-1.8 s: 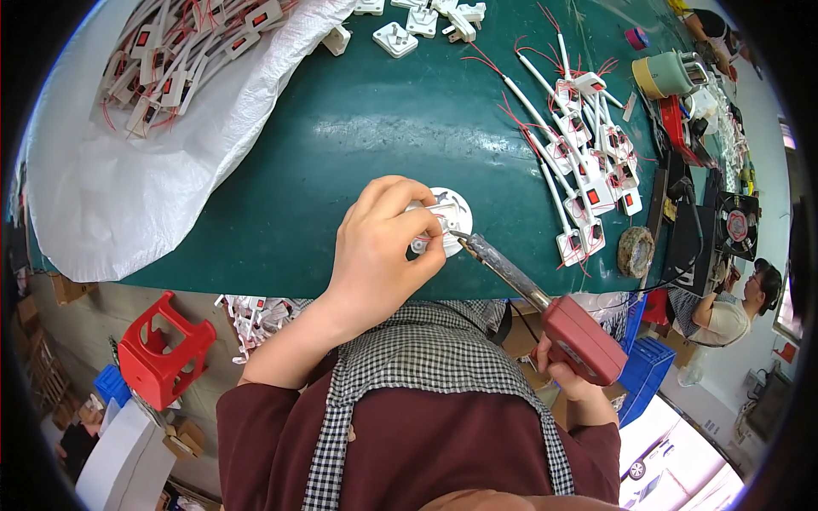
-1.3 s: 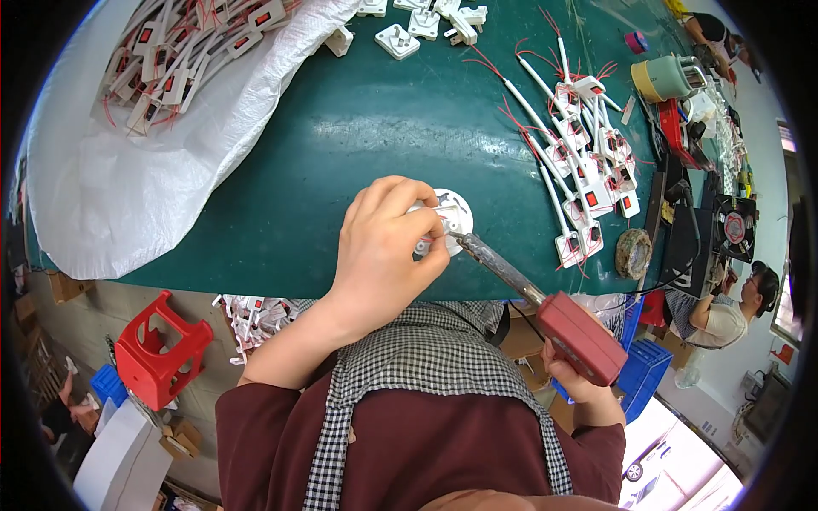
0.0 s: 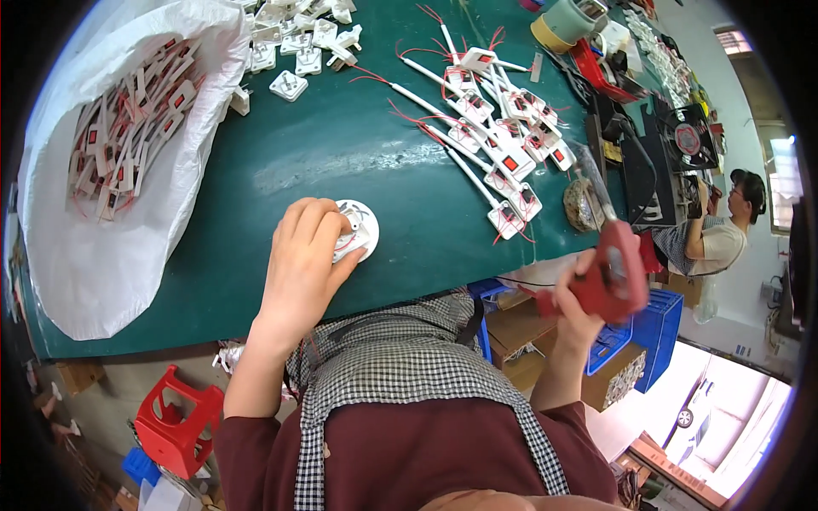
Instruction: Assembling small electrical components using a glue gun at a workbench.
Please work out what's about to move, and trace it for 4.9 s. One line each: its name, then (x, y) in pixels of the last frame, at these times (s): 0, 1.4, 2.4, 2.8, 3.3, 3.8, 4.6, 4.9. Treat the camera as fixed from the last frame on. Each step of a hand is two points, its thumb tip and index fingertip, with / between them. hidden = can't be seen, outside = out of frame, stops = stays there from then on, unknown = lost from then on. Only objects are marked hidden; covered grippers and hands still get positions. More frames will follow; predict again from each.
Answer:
red soldering gun: (613, 253) (547, 197) (544, 207) (544, 224) (537, 212) (531, 211) (524, 195) (533, 199)
large white woven sack: (134, 147) (103, 120) (82, 151) stops
pile of white plug plates: (297, 36) (297, 36) (297, 36) (293, 39) (301, 69) (262, 118) stops
white plug plate: hidden hidden hidden hidden hidden hidden (385, 96) (361, 131)
left hand: (351, 249)/(342, 231) (161, 120)/(158, 91) (207, 117)/(189, 92) outside (304, 31)/(308, 39) (385, 40)/(381, 31) (406, 81)/(399, 62) (356, 144)/(359, 126)
right hand: (559, 295)/(614, 236) (522, 219)/(567, 189) (515, 226)/(564, 202) (517, 238)/(562, 217) (512, 230)/(555, 206) (508, 233)/(549, 205) (509, 220)/(548, 189) (514, 222)/(557, 189)

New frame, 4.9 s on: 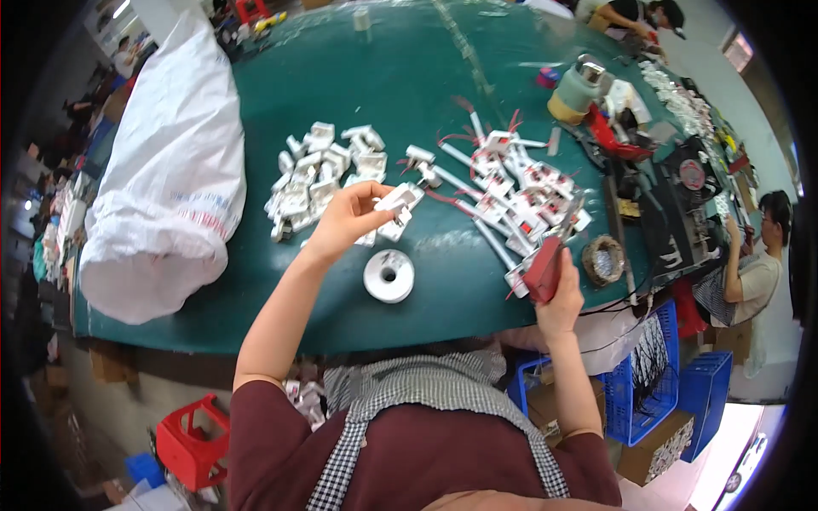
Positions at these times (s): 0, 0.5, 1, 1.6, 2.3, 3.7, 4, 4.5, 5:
red soldering gun: (550, 258) (553, 259) (571, 264) (570, 273) (557, 254) (544, 245) (568, 247) (548, 285) (529, 255)
white plug plate: (400, 201) (386, 262) (391, 274) stops
white switch housing with stem and red wires: (519, 280) (519, 280) (519, 280) (519, 280) (519, 280) (519, 280) (519, 280) (496, 326) (467, 318)
left hand: (397, 210)/(400, 197) (373, 273)/(390, 244) (380, 279)/(387, 281) (386, 308)/(400, 281) (383, 298)/(373, 257) (404, 310)/(399, 275) (427, 314)/(429, 281) (492, 351)/(519, 293) (460, 333)/(471, 295)
right hand: (537, 282)/(568, 245) (538, 282)/(569, 247) (551, 286)/(585, 255) (551, 294)/(586, 263) (535, 282)/(575, 245) (538, 277)/(562, 231) (550, 276)/(588, 233) (505, 324)/(582, 280) (478, 309)/(560, 237)

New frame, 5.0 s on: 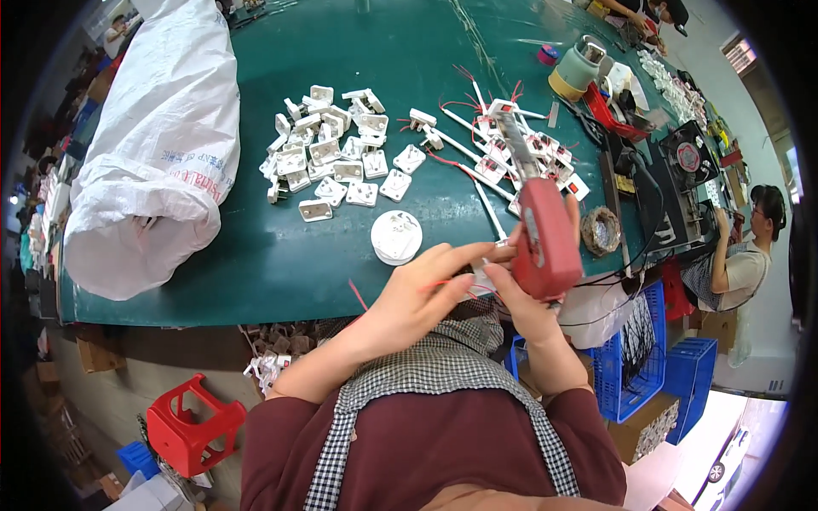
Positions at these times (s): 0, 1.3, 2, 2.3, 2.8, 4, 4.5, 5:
red soldering gun: (542, 215) (427, 217) (521, 301) (514, 307) (517, 313) (515, 311) (509, 306) (527, 305)
white switch housing with stem and red wires: (478, 277) (369, 273) (369, 279) stops
left hand: (474, 290)/(485, 252) (391, 252)/(386, 247) (393, 242)/(390, 237) stops
right hand: (490, 267)/(571, 199) (414, 269)/(442, 194) (498, 341)/(502, 297) (494, 347)/(491, 322) (496, 351)/(495, 325) (492, 356)/(499, 305) (494, 347)/(492, 301) (492, 348)/(505, 294)

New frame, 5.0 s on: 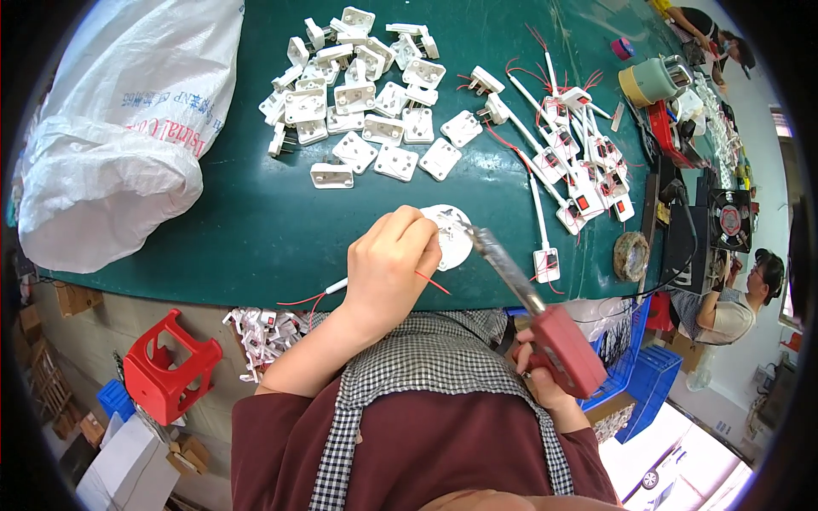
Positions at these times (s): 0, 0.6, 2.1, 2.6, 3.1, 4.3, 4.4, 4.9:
red soldering gun: (552, 328) (626, 320) (526, 326) (591, 260) (463, 187) (553, 272) (561, 292) (573, 338)
white switch housing with stem and red wires: (391, 262) (387, 242) hidden (393, 259) (397, 251) (418, 249) stops
left hand: (428, 237)/(429, 234) (408, 229)/(406, 227) unknown
right hand: (507, 362)/(533, 311) (631, 338)/(629, 320) (496, 363)/(528, 306) (543, 323)/(555, 271) (441, 264)/(485, 154) (498, 304)/(546, 247) (512, 326)/(546, 267) (539, 376)/(546, 330)

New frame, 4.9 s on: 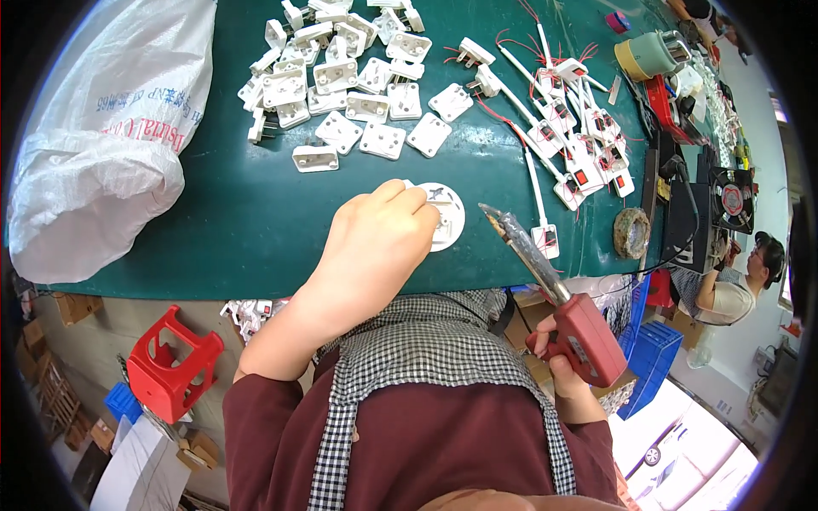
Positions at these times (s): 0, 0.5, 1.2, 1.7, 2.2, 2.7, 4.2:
red soldering gun: (575, 319) (555, 321) (543, 316) (542, 317) (611, 307) (571, 246) (564, 235)
left hand: (420, 235)/(421, 227) (427, 232)/(422, 227) (428, 234)/(425, 229) (428, 232)/(424, 229) (423, 231)/(420, 226) (432, 242)/(442, 194) (416, 239)/(429, 191)
right hand: (540, 359)/(547, 311) (530, 365)/(534, 317) (519, 360)/(535, 306) (521, 360)/(539, 306) (572, 355)/(582, 299) (527, 263)/(589, 245) (530, 254)/(586, 236)

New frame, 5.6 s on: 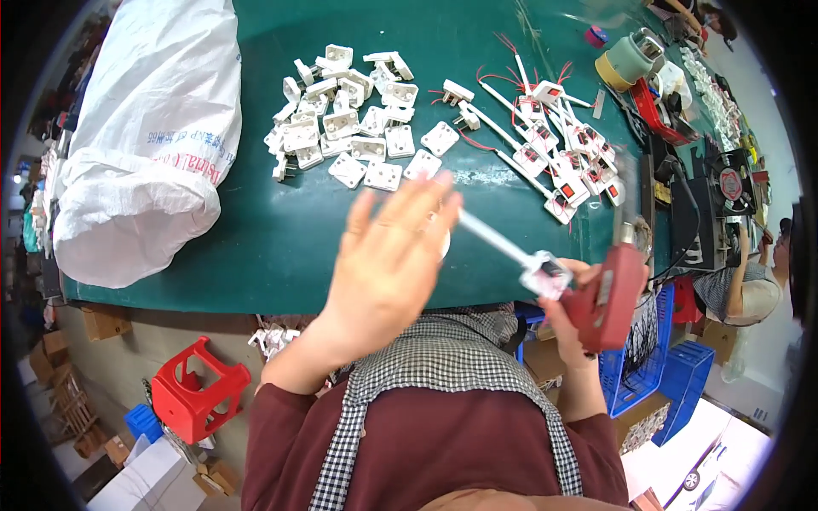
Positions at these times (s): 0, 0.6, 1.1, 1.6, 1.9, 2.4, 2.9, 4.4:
red soldering gun: (619, 273) (511, 227) (508, 214) (480, 213) (497, 214) (462, 189) (542, 260) (529, 323)
white switch housing with stem and red wires: (544, 275) (434, 282) (399, 278) (399, 292) (388, 288) (398, 256) (402, 267) hidden
white plug plate: (409, 239) (409, 239) (409, 239) (409, 239) (409, 239) (423, 243) stops
left hand: (432, 260)/(448, 196) (442, 305)/(439, 256) (414, 277)/(427, 283) (426, 292)/(425, 282) (416, 287)/(420, 280) (408, 246)/(402, 238) (406, 248)/(402, 246) (410, 248)/(406, 247)
right hand: (541, 296)/(605, 257) (444, 299)/(533, 202) (442, 285)/(514, 195) (434, 281)/(506, 181) (445, 278)/(508, 186) (446, 239)/(493, 163) (505, 310)/(528, 244) (504, 359)/(512, 325)

